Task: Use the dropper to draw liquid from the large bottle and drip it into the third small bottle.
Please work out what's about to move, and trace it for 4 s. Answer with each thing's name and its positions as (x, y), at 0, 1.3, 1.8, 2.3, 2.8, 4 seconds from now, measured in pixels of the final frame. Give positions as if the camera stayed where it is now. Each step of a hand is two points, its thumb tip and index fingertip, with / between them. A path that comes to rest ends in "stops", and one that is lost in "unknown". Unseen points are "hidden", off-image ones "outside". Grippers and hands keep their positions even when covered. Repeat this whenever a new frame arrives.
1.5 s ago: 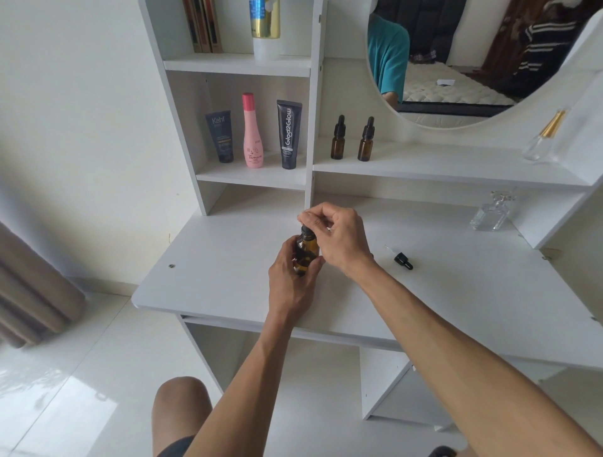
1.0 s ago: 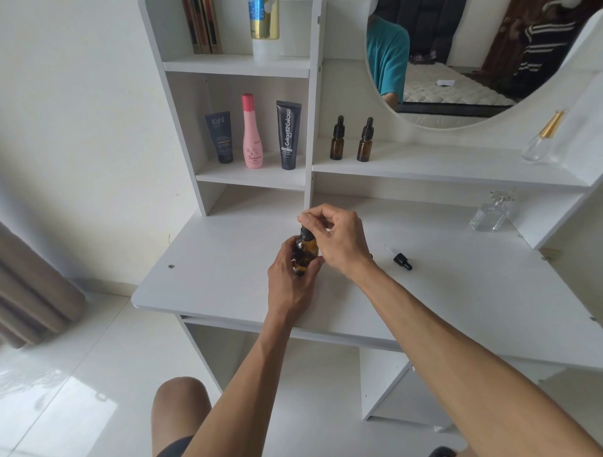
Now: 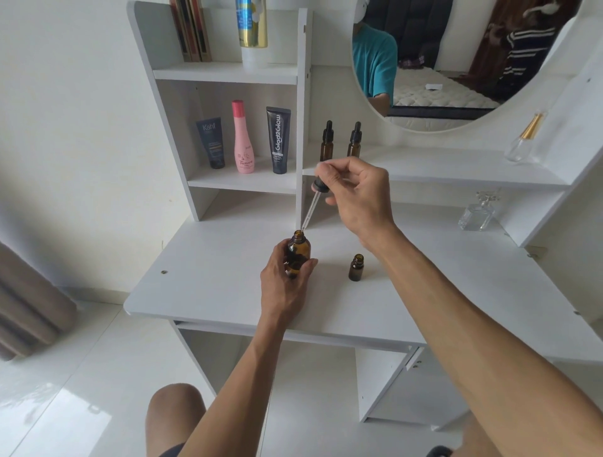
large black dropper cap with glass pipette: (319, 187) (388, 211) (385, 217) (382, 217) (379, 219) (376, 215)
right hand: (320, 166)/(320, 168) (388, 194)/(386, 198) (384, 200)/(382, 206) (381, 199)/(379, 207) (376, 200)/(376, 210) (370, 195)/(373, 207)

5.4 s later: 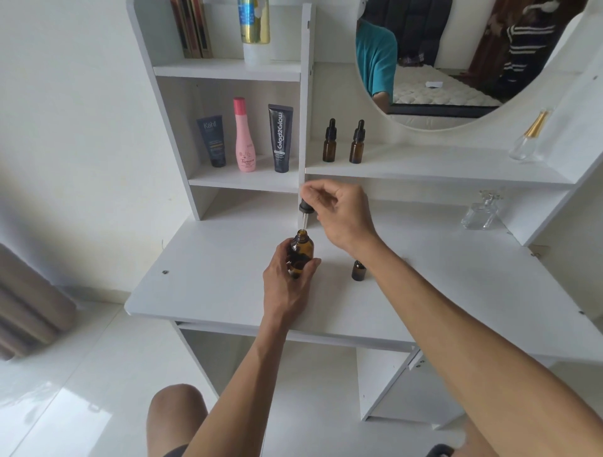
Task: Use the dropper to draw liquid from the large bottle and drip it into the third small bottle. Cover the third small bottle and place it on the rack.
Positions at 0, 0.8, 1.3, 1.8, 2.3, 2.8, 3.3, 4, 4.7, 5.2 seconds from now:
large black dropper cap with glass pipette: (306, 206) (301, 235) (302, 231) stops
small black dropper cap with glass pipette: (397, 260) (397, 260) (397, 260) (397, 260) (396, 259) (400, 241) (382, 244) (367, 253) stops
left hand: (316, 260)/(301, 242) (314, 260)/(300, 242) (317, 259)/(300, 241) (361, 251)/(337, 227) (374, 274)/(351, 250) (369, 272)/(359, 261) (367, 274)/(359, 264) stops
right hand: (304, 191)/(302, 190) (298, 223)/(295, 218) (309, 215)/(312, 205) (402, 230)/(405, 225) (386, 264)/(393, 253) (391, 244)/(391, 237) (374, 249)/(368, 243) (368, 255)/(356, 246) (360, 257)/(362, 249) (366, 260)/(359, 251)

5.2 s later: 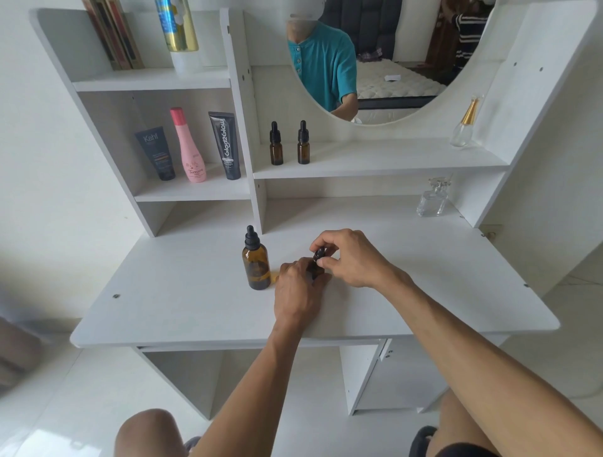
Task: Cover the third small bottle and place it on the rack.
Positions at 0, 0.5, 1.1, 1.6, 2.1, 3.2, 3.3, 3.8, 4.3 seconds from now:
small amber glass bottle: (316, 269) (315, 270) (316, 270) (316, 270) (315, 270) (341, 248) (346, 233) (336, 150) (330, 154)
small black dropper cap with glass pipette: (320, 253) (319, 253) (318, 253) (318, 253) (319, 254) (345, 229) (351, 213) (341, 126) (332, 130)
left hand: (326, 270)/(318, 268) (325, 270)/(318, 271) (325, 270)/(317, 270) (325, 269)/(316, 268) (326, 269)/(317, 270) (334, 272)/(320, 254) (339, 267)/(323, 247) (344, 260)/(328, 238) (345, 258)/(328, 235)
right hand: (321, 260)/(313, 251) (310, 260)/(313, 249) (314, 259)/(312, 246) (312, 260)/(312, 244) (313, 261)/(315, 245) (339, 238)/(341, 231) (344, 219)/(347, 211) (335, 132)/(338, 126) (327, 135)/(328, 126)

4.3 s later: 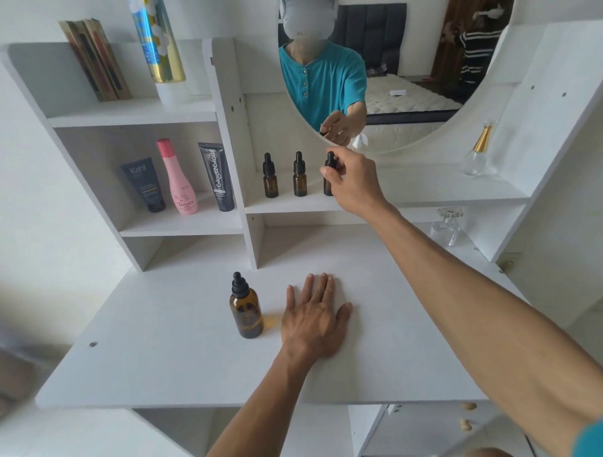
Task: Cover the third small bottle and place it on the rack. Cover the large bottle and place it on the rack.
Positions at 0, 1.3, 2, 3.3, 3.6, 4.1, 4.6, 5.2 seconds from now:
left hand: (346, 302)/(328, 273) (343, 307)/(328, 280) (258, 333)/(248, 346) (265, 316)/(249, 307) (266, 316)/(249, 307) (265, 316)/(249, 311) (266, 316)/(249, 308) (266, 316)/(250, 306)
right hand: (326, 167)/(327, 156) (341, 178)/(354, 155) (264, 286)/(265, 272) (235, 285)/(229, 270) (238, 286)/(232, 266) (231, 289)/(229, 267) (235, 290)/(229, 273) (237, 295)/(229, 272)

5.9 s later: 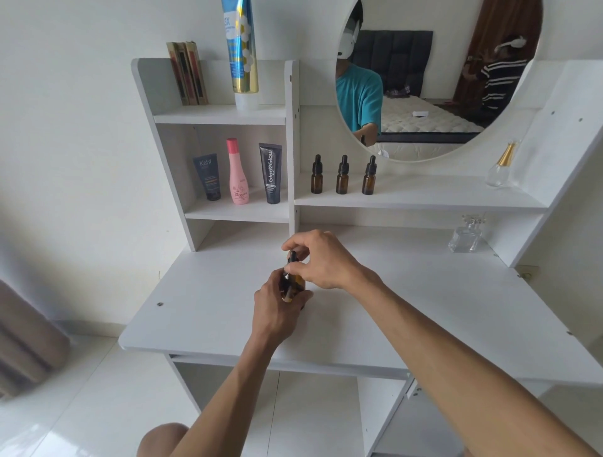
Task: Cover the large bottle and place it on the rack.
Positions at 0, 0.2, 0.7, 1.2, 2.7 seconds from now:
large amber glass bottle: (292, 284) (292, 284) (292, 284) (293, 284) (325, 246)
large black dropper cap with glass pipette: (293, 259) (293, 259) (293, 258) (293, 263) (324, 226)
left hand: (309, 292)/(296, 284) (309, 291)/(295, 280) (309, 291)/(295, 284) (309, 292)/(296, 281) (338, 247)/(322, 240)
right hand: (287, 267)/(283, 246) (290, 268)/(283, 250) (286, 266)/(285, 248) (312, 249)/(318, 238) (369, 284)/(378, 265)

